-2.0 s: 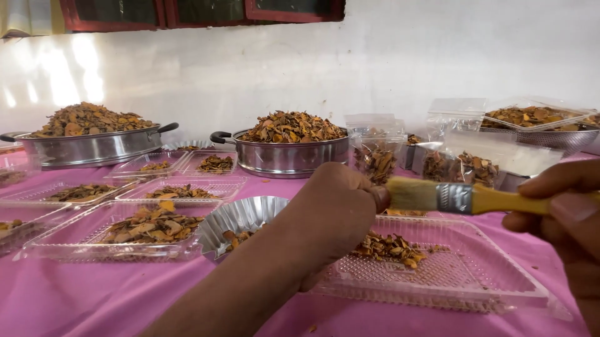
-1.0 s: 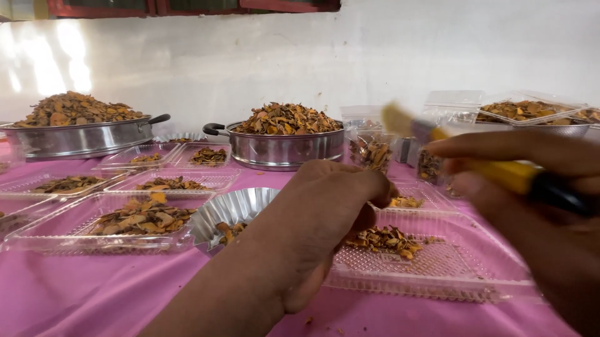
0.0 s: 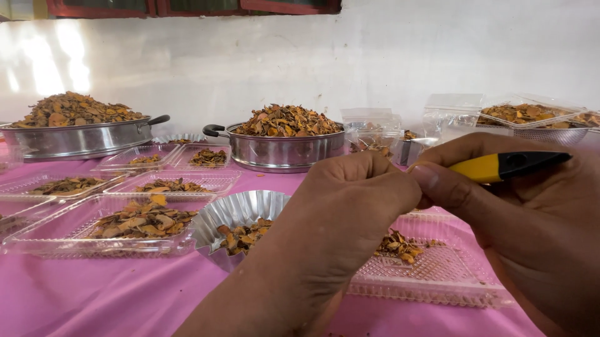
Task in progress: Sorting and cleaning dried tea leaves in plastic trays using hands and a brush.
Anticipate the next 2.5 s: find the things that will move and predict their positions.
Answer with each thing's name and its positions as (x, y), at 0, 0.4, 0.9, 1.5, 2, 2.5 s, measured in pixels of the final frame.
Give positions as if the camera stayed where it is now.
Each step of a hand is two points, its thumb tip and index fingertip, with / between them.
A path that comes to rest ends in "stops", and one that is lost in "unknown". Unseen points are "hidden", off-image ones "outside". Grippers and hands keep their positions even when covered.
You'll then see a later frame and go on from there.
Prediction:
yellow-handled paintbrush: (464, 170) (506, 115) (494, 204) (512, 211) (498, 216) (492, 222)
left hand: (426, 174)/(386, 201) (377, 191)/(350, 195) (298, 168)/(282, 187) (359, 241)/(378, 234) (327, 218)/(337, 236) (342, 231)/(347, 235)
right hand: (420, 169)/(413, 174) (547, 105)/(527, 107) (495, 192)/(505, 226) (555, 195)/(523, 194) (538, 203)/(500, 200) (533, 208)/(502, 204)

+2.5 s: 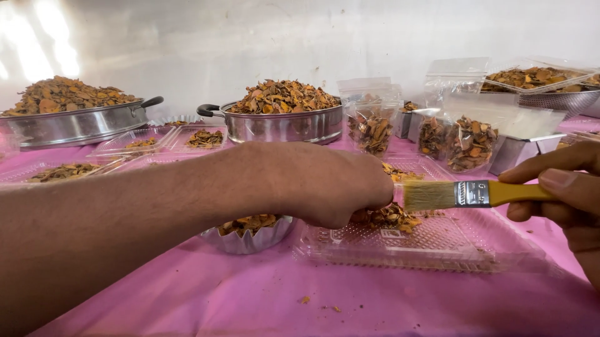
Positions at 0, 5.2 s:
yellow-handled paintbrush: (502, 193) (499, 207)
left hand: (343, 208)/(349, 211) (357, 152)/(370, 182)
right hand: (547, 177)/(514, 173) (591, 195)/(530, 185)

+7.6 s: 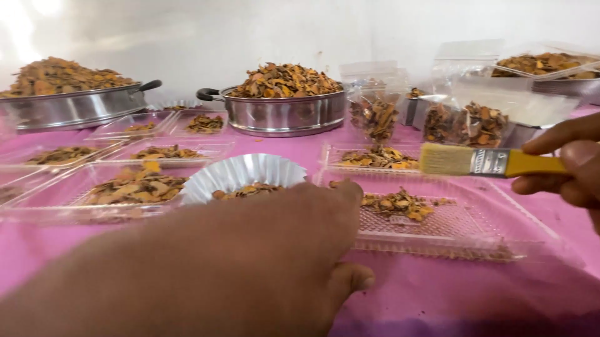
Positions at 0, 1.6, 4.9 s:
left hand: (362, 279)/(339, 246) (411, 197)/(376, 215) (388, 146)/(382, 179)

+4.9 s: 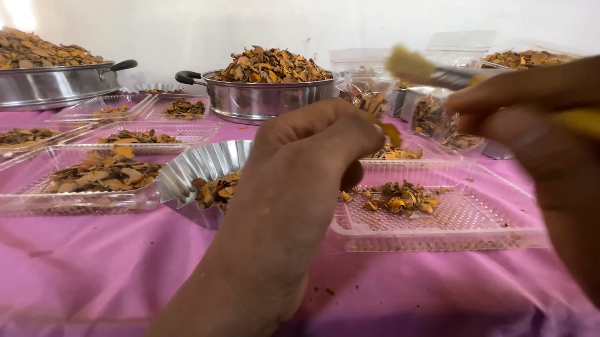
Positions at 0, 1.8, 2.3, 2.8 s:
yellow-handled paintbrush: hidden hidden (530, 161) (511, 143)
golden dried leaf piece: (391, 134) (387, 170) hidden hidden
left hand: (390, 133)/(384, 171) (392, 165)/(359, 202) (357, 168)/(332, 192) (344, 161)/(341, 185)

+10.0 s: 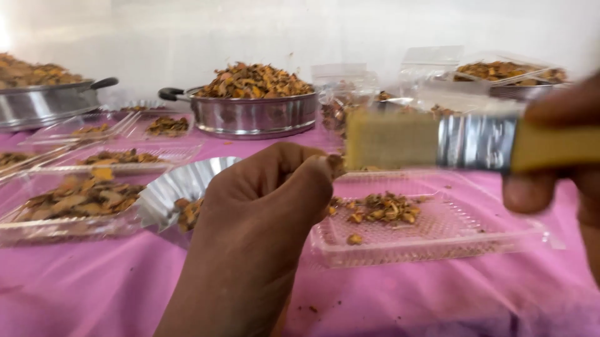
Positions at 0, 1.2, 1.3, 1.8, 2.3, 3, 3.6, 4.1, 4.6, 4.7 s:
yellow-handled paintbrush: (534, 143) (445, 171) (467, 154) (444, 135) (499, 71) (472, 128) (433, 154) (428, 161) (484, 152) (500, 150)
orange dried leaf piece: hidden (417, 209) (426, 189) (386, 151) (347, 154) (339, 152) (367, 170) (367, 184) (324, 166) (324, 167)
left hand: (327, 169)/(309, 206) (382, 199)/(373, 217) (388, 186)/(389, 210) (385, 157)/(376, 188) (341, 159)/(296, 190) (340, 153)/(302, 191) (361, 177)/(356, 206) (365, 196)/(348, 213) (320, 181)/(299, 210) (322, 184)/(300, 211)
right hand: outside/(537, 95) (420, 203)/(430, 205) (428, 181)/(433, 191) (403, 149)/(392, 157) (538, 89)/(514, 47) (565, 126)/(504, 122) (523, 142)/(506, 142) (458, 133)/(453, 136) unknown

